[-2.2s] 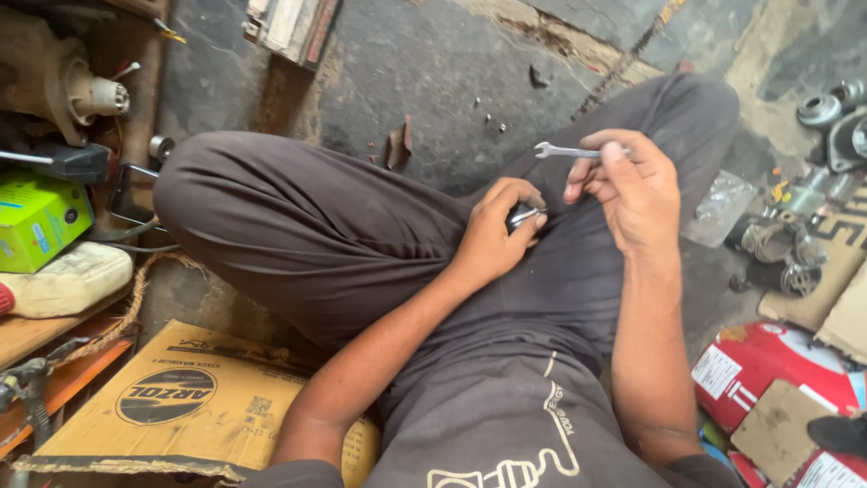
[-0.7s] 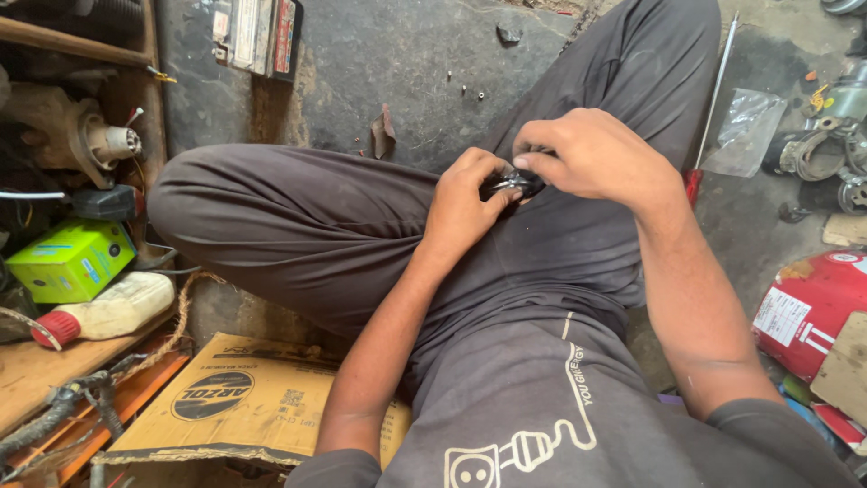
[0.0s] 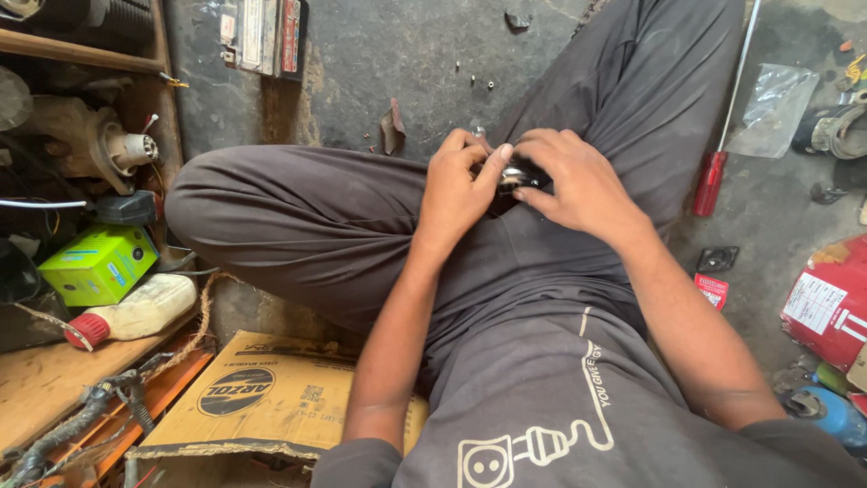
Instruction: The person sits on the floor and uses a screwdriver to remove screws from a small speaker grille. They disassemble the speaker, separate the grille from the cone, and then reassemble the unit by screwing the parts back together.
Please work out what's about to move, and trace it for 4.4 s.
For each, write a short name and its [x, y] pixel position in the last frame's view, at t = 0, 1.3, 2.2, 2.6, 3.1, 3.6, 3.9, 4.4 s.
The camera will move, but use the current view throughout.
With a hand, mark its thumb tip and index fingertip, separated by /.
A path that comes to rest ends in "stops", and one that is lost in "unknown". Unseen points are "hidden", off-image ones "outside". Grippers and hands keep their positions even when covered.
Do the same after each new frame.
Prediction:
small silver wrench: [482, 141] hidden hidden hidden [468, 176] [472, 164] [477, 144] hidden
long red-handled screwdriver: [727, 115] [727, 115] [727, 115] [727, 115] [727, 115] [729, 114] [797, 136] [629, 279]
round black speaker housing: [522, 178] [518, 176] [513, 181] [507, 175] [511, 176] [512, 166] [514, 136] [530, 145]
round chrome slotted grille: [509, 176] [505, 176] [501, 180] [498, 177] [506, 177] [510, 161] [514, 132] [529, 141]
left hand: [507, 151]/[497, 158] [482, 171]/[493, 159] [476, 168]/[487, 164] [468, 171]/[473, 165] [484, 188]/[479, 172] [486, 174]/[481, 162] [495, 151]/[485, 140] [510, 163]/[498, 159]
right hand: [522, 193]/[519, 148] [527, 188]/[506, 157] [516, 190]/[500, 163] [506, 182]/[497, 153] [533, 166]/[535, 136] [692, 185]/[719, 174] [804, 212]/[820, 188] [715, 322]/[718, 285]

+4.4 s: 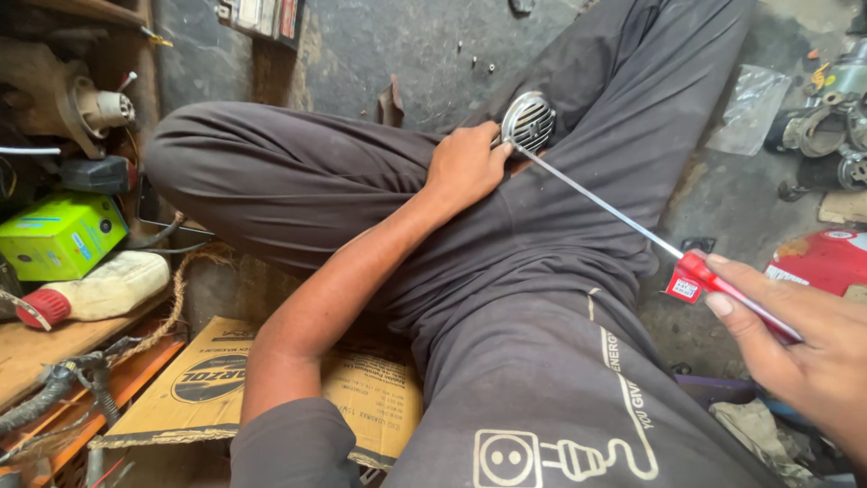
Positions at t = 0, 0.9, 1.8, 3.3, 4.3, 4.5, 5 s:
long red-handled screwdriver: [653, 239] [646, 238] [653, 216] [666, 186] [660, 177] [661, 186] [671, 183]
round black speaker housing: [530, 127] [529, 121] [535, 113] [531, 103] stops
round chrome slotted grille: [528, 123] [527, 118] [535, 110] [532, 98] stops
left hand: [510, 145]/[496, 141] [509, 142]/[496, 138] [524, 136]/[503, 129] [520, 123]/[500, 114] [520, 124]/[501, 112] [522, 126]/[501, 111] [514, 111]/[501, 100]
right hand: [718, 292]/[721, 256] [700, 290]/[700, 255] [697, 256]/[690, 223] [639, 166]/[659, 151] [632, 168]/[630, 160] [636, 157]/[647, 146] [639, 152]/[663, 140]

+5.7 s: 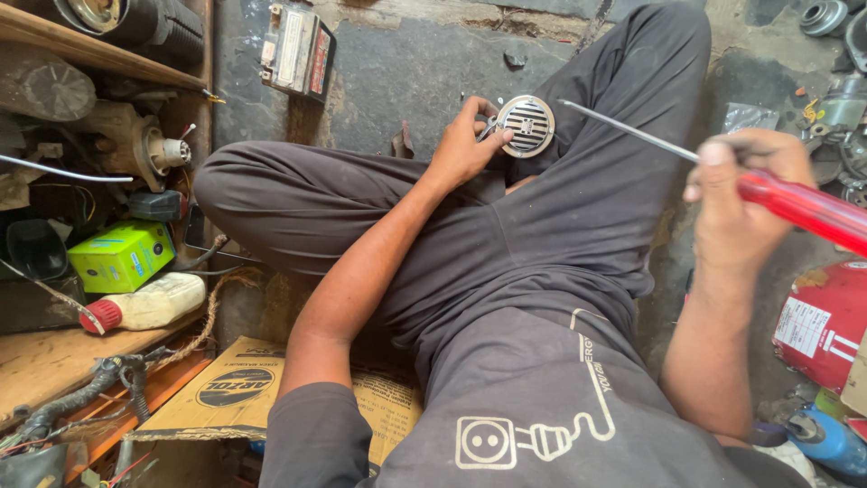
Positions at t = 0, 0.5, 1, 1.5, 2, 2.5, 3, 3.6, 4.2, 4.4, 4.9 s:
small silver wrench: [486, 130] [484, 129] [484, 120] [474, 138] hidden hidden hidden [429, 97] hidden hidden hidden
long red-handled screwdriver: [711, 164] [728, 181] [721, 192] stops
round black speaker housing: [524, 131] [526, 137] [533, 137] [507, 110] [502, 116] [497, 115] [498, 127] [462, 120] [448, 120] [443, 115] [473, 104]
round chrome slotted grille: [524, 126] [525, 131] [534, 134] [508, 106] [508, 112] [505, 112] [535, 5] [524, 10] stops
dark speaker cone disc: hidden hidden hidden hidden hidden hidden [501, 125] [471, 115] [510, 33] [492, 39] [491, 68]
left hand: [510, 133]/[493, 117] [507, 133]/[500, 128] [507, 133]/[504, 123] [463, 89]/[484, 97] [483, 80]/[516, 77] [475, 82]/[510, 73] [464, 88]/[500, 95] [440, 87]/[458, 87] [407, 92]/[439, 84] [404, 87]/[441, 82] [440, 82]/[453, 67]
right hand: [720, 143]/[737, 150] [755, 179]/[735, 164] [553, 183]/[604, 113] [484, 133]/[505, 66] [480, 142]/[494, 73] [473, 136]/[496, 73] [507, 12]/outside [471, 94]/[468, 57] [495, 30]/[500, 15] [477, 44]/[492, 7] [490, 117]/[466, 121]

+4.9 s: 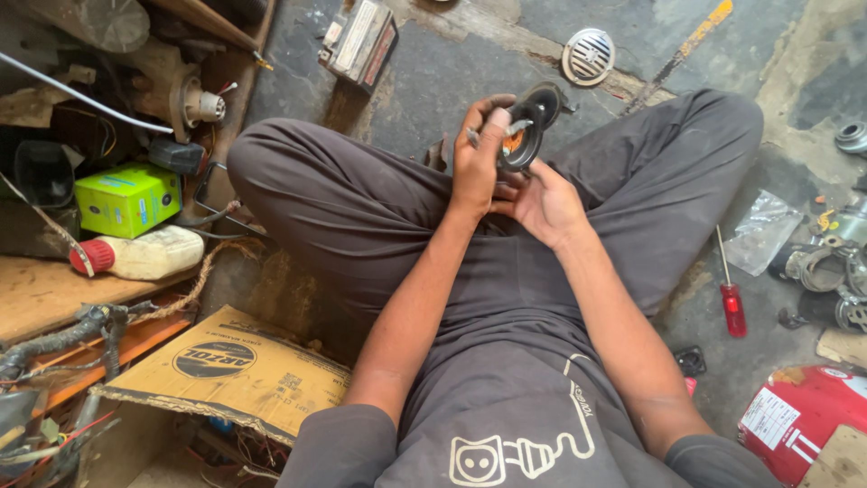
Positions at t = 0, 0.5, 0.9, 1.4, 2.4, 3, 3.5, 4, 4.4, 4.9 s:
long red-handled screwdriver: [727, 281] [727, 281] [727, 281] [727, 281] [703, 280] [650, 312] [641, 314] [638, 312] [640, 308] [656, 316]
round black speaker housing: [519, 141] [463, 125] [516, 151] [560, 176] [553, 196] [550, 194] [551, 193] stops
left hand: [495, 113]/[510, 101] [462, 112]/[455, 97] [534, 168]/[527, 124] [573, 199]/[571, 152] [560, 186]/[562, 193] [552, 185]/[558, 187] [552, 181]/[558, 185] [554, 182]/[560, 188] [561, 186]/[566, 188] [563, 188]/[560, 184]
right hand: [531, 156]/[506, 153] [515, 155]/[507, 146] [665, 185]/[670, 169] [711, 345]/[747, 325] [682, 318]/[704, 307] [679, 377]/[675, 340] [664, 374]/[656, 343] [659, 371]/[654, 339] [681, 373]/[661, 345] [702, 350]/[666, 342]

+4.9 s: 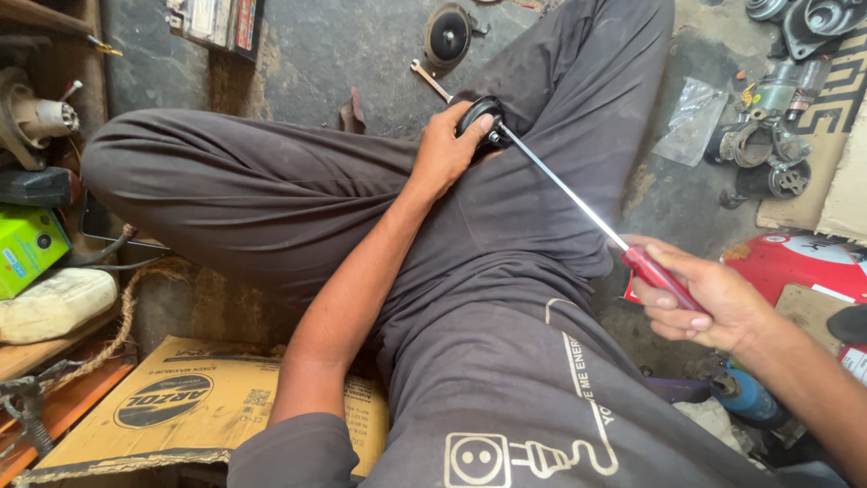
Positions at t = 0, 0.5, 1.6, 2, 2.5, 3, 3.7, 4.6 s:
long red-handled screwdriver: [604, 228] [609, 201] [622, 201] [622, 206] [628, 198] [625, 190] [646, 195] hidden
left hand: [489, 119]/[486, 115] [489, 118]/[483, 111] [487, 113]/[484, 90] [486, 118]/[486, 97] [484, 116]/[483, 94] [485, 114]/[483, 92] [479, 114]/[478, 94] [471, 101]/[471, 79]
right hand: [656, 249]/[621, 251] [661, 247]/[645, 226] [686, 238]/[668, 239] [681, 233]/[666, 238] [685, 237]/[669, 225] [682, 244]/[687, 217] [683, 226]/[678, 201] unknown

